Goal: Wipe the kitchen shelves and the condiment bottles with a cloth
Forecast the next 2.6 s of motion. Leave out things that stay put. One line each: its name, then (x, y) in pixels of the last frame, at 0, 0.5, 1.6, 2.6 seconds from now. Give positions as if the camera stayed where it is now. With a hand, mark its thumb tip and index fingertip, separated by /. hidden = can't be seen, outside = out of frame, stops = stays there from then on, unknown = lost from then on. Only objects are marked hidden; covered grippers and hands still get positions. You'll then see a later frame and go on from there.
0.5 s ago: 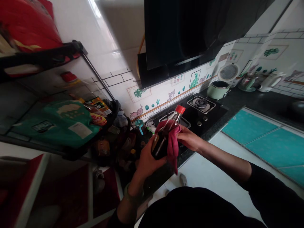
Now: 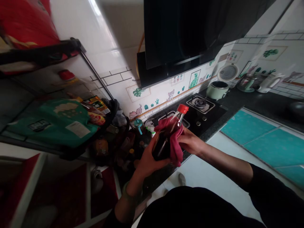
dark sauce bottle with red cap: (169, 134) (170, 139) (164, 142) (160, 139)
pink cloth: (175, 141) hidden (170, 139) (165, 137)
left hand: (172, 159)/(160, 131) (168, 169)/(161, 133) (161, 171)/(165, 147) (159, 162)/(164, 148)

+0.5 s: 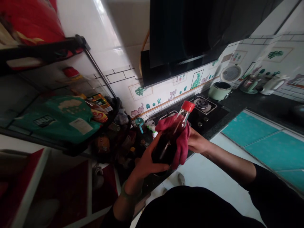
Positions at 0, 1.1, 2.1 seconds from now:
dark sauce bottle with red cap: (172, 137) (166, 140) (162, 138)
left hand: (170, 167)/(163, 132) (163, 169)/(166, 145) (161, 160)/(166, 147)

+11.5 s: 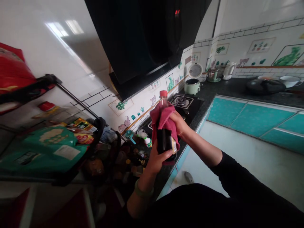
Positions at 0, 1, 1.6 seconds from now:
pink cloth: (166, 120) hidden (167, 138)
left hand: (174, 150)/(169, 137) (171, 153)/(164, 139) (171, 152)/(162, 134)

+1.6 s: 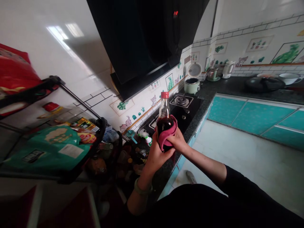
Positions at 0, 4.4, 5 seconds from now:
dark sauce bottle with red cap: (165, 123) (157, 151) (158, 152)
pink cloth: (167, 134) (168, 155) (169, 158)
left hand: (171, 148)/(163, 131) (160, 147)/(160, 150) (159, 146)/(158, 148)
right hand: (160, 135)/(163, 123) (163, 154)/(161, 154) (171, 159)/(170, 154)

